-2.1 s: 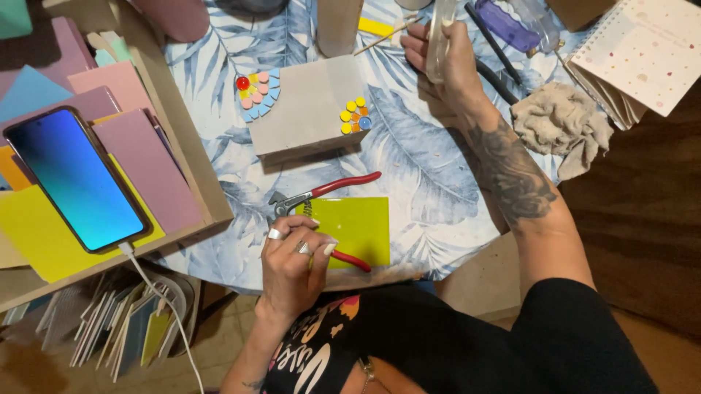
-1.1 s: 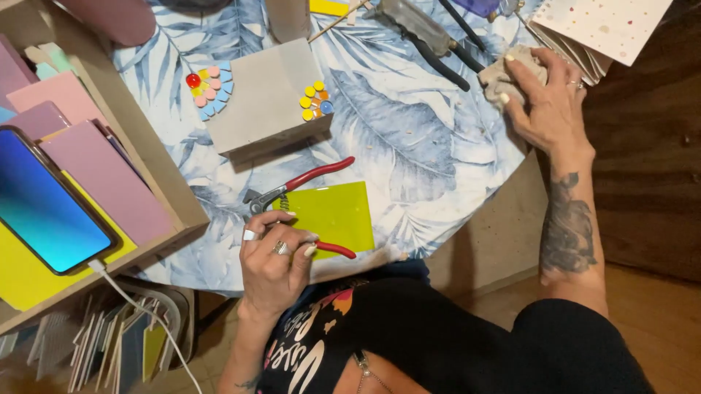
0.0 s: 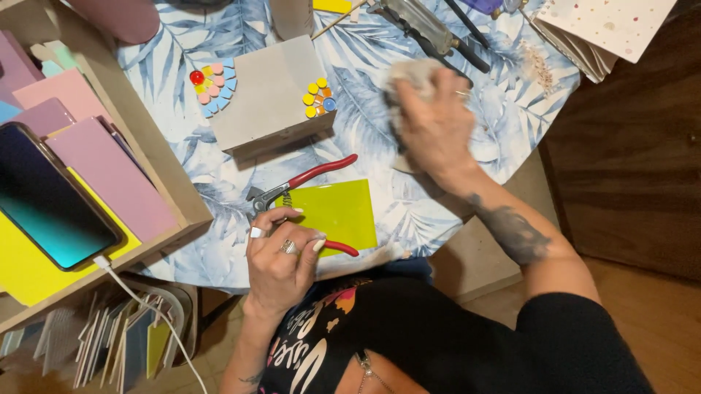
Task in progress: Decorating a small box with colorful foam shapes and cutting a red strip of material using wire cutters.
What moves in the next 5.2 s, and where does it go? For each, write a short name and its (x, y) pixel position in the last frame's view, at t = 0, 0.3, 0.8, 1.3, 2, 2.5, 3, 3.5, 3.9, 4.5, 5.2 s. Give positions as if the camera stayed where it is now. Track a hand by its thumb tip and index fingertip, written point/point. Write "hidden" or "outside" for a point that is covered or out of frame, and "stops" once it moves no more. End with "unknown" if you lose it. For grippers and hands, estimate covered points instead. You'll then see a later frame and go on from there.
beige rag: (414, 93) (390, 77) (465, 92) (498, 93) (508, 86) (506, 85) (505, 91) stops
red-handled tile nippers: (291, 197) (291, 197) (291, 197) (291, 197) (291, 197) (291, 197) (292, 204) (435, 141) (433, 134) stops
lime green tile: (329, 217) (329, 217) (329, 217) (329, 217) (329, 217) (329, 217) (329, 217) (329, 217) (329, 217) (327, 192) (317, 192)
left hand: (320, 239)/(319, 238) (327, 237)/(321, 239) (333, 236)/(326, 239) (321, 265)/(305, 238) (323, 272)/(271, 231) (304, 262)/(245, 230) (299, 258)/(237, 227) (315, 261)/(254, 219) (318, 254)/(264, 221) (311, 260)/(242, 225) (288, 264)/(285, 249)
right hand: (396, 98)/(400, 84) (382, 75)/(386, 60) (457, 88)/(462, 74) (486, 95)/(484, 76) (497, 104)/(492, 88) (472, 96)/(475, 94) (298, 244)/(313, 234) (424, 180)/(442, 187) (395, 189)/(424, 159) (354, 213)/(348, 194) (328, 228)/(327, 217)

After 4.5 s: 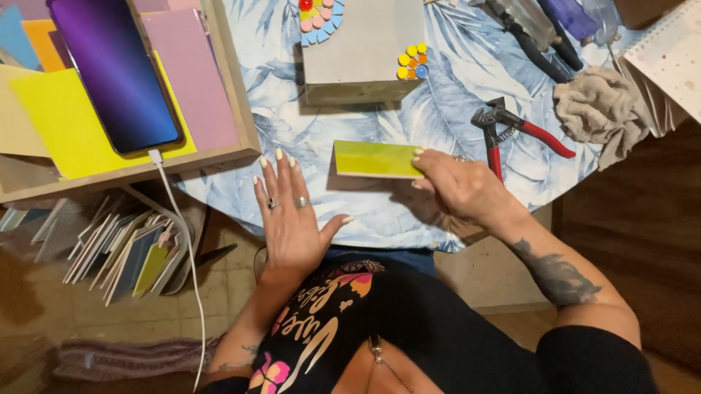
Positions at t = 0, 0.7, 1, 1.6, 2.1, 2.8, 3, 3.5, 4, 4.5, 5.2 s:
clear-handled glass cutter: (528, 19) (528, 19) (528, 19) (547, 6) (450, 180) (445, 191) (444, 191) (443, 191) (475, 121) (491, 92) (491, 92)
left hand: (354, 217)/(299, 163) (341, 210)/(343, 194) (342, 188)/(340, 168) (344, 194)/(329, 163) (352, 207)/(326, 164) (345, 214)/(325, 172) (345, 214)/(325, 172) (345, 215)/(325, 172) (351, 214)/(328, 172) (382, 230)/(395, 161) (457, 376)/(463, 322)
right hand: (412, 183)/(412, 164) (384, 189)/(388, 178) (430, 148)/(433, 137) (549, 24)/(557, 8) (450, 190)/(449, 170) (446, 201)/(446, 185) (445, 199)/(445, 185) (443, 199)/(445, 185) (473, 137)/(477, 109) (426, 172)/(443, 122) (389, 227)/(395, 176)

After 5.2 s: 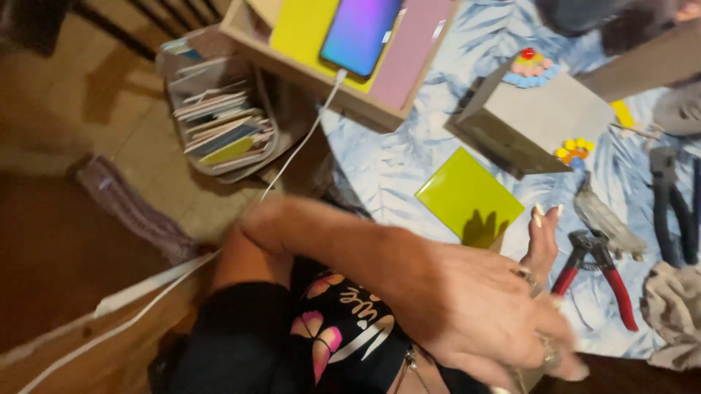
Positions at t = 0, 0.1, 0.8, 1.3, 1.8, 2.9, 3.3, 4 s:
orange tile strip: hidden hidden hidden hidden (185, 113) (445, 205) (472, 218) (446, 204)
left hand: (501, 389)/(537, 351) (460, 350)/(458, 307) (160, 147)/(162, 136) (177, 146)/(174, 150) (176, 104)/(168, 110) (406, 176)/(400, 174) (448, 200)/(437, 195) (203, 121)/(201, 123)
right hand: (481, 250)/(520, 215) (483, 260)/(517, 220) (453, 240)/(456, 222) (461, 230)/(460, 220) (456, 221)/(457, 217) (477, 251)/(471, 212) (507, 239)/(494, 222) (465, 211)/(474, 206)

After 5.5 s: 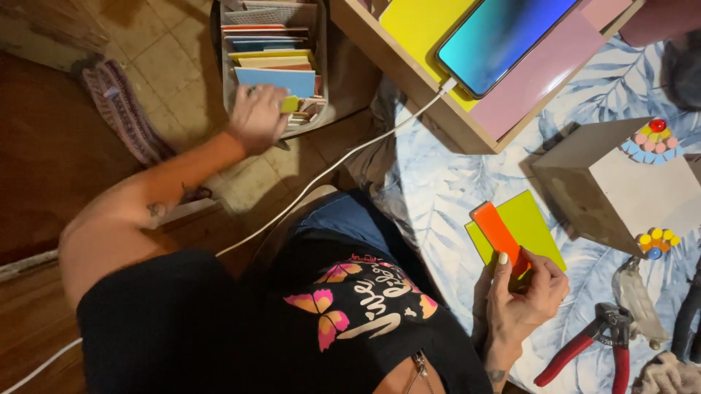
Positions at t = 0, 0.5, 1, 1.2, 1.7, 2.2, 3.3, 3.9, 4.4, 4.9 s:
orange tile strip: (501, 240) (499, 236) (497, 234) (495, 232) (494, 231) (499, 236) (620, 304) (556, 266) (564, 263) (563, 264)
red tile strip: hidden hidden hidden hidden hidden hidden (623, 264) (583, 301) stops
light blue tile: (278, 82) hidden hidden hidden hidden hidden (262, 87) stops
left hand: (288, 114)/(284, 90) (284, 108)/(266, 92) (269, 113)/(259, 99) (247, 87)/(241, 81) (301, 88)/(305, 92) (314, 83)/(317, 83) (698, 274)/(664, 271) (530, 252)/(555, 239) (541, 266)/(562, 226) (546, 246)/(553, 222)
right hand: (506, 257)/(526, 254) (506, 252)/(524, 250) (505, 250)/(522, 249) (503, 248)/(522, 247) (503, 247)/(521, 246) (509, 252)/(526, 250) (664, 311)/(643, 297) (653, 325)/(622, 321) (575, 307)/(605, 302) (550, 286)/(564, 279)

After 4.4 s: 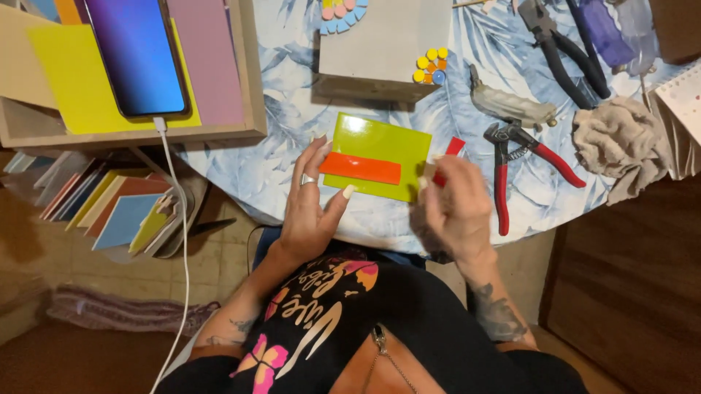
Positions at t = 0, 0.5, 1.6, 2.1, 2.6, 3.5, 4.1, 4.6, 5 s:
lime green tile: (378, 156) (381, 160) (12, 102) hidden hidden outside stops
orange tile strip: (361, 169) (365, 169) (7, 109) hidden hidden outside stops
red tile strip: (448, 160) (447, 161) (447, 161) (447, 161) (447, 161) (441, 173) (413, 170) (400, 163) (414, 152)
left hand: (348, 188)/(332, 145) (331, 172)/(329, 146) outside unknown
right hand: (424, 180)/(435, 157) (387, 186)/(389, 172) (407, 204)/(407, 189) (406, 207)/(405, 194) (391, 209)/(388, 199) (436, 186)/(440, 174) (413, 185)/(430, 171) (427, 163)/(435, 152) (451, 150)/(446, 136)

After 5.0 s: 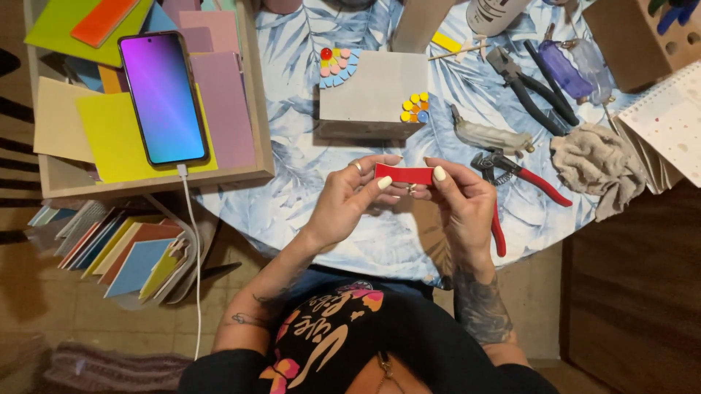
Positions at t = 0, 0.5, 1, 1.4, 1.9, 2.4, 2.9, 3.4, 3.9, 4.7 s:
clear-handled glass cutter: (490, 136) (490, 136) (490, 136) (490, 136) (477, 124) (452, 207) (438, 209) stops
red tile strip: (405, 175) (399, 173) (398, 175) (398, 189) (391, 196) stops
left hand: (388, 177)/(398, 157) (383, 180)/(392, 157) (377, 181)/(387, 157) (375, 187)/(382, 175) (372, 192)/(379, 198) (372, 213)/(359, 178) (377, 229)/(366, 181) stops
right hand: (437, 171)/(432, 159) (434, 171)/(426, 159) (431, 173)/(424, 161) (439, 173)/(433, 165) (483, 138)/(483, 116) (448, 217)/(450, 201) (434, 220)/(440, 206) stops

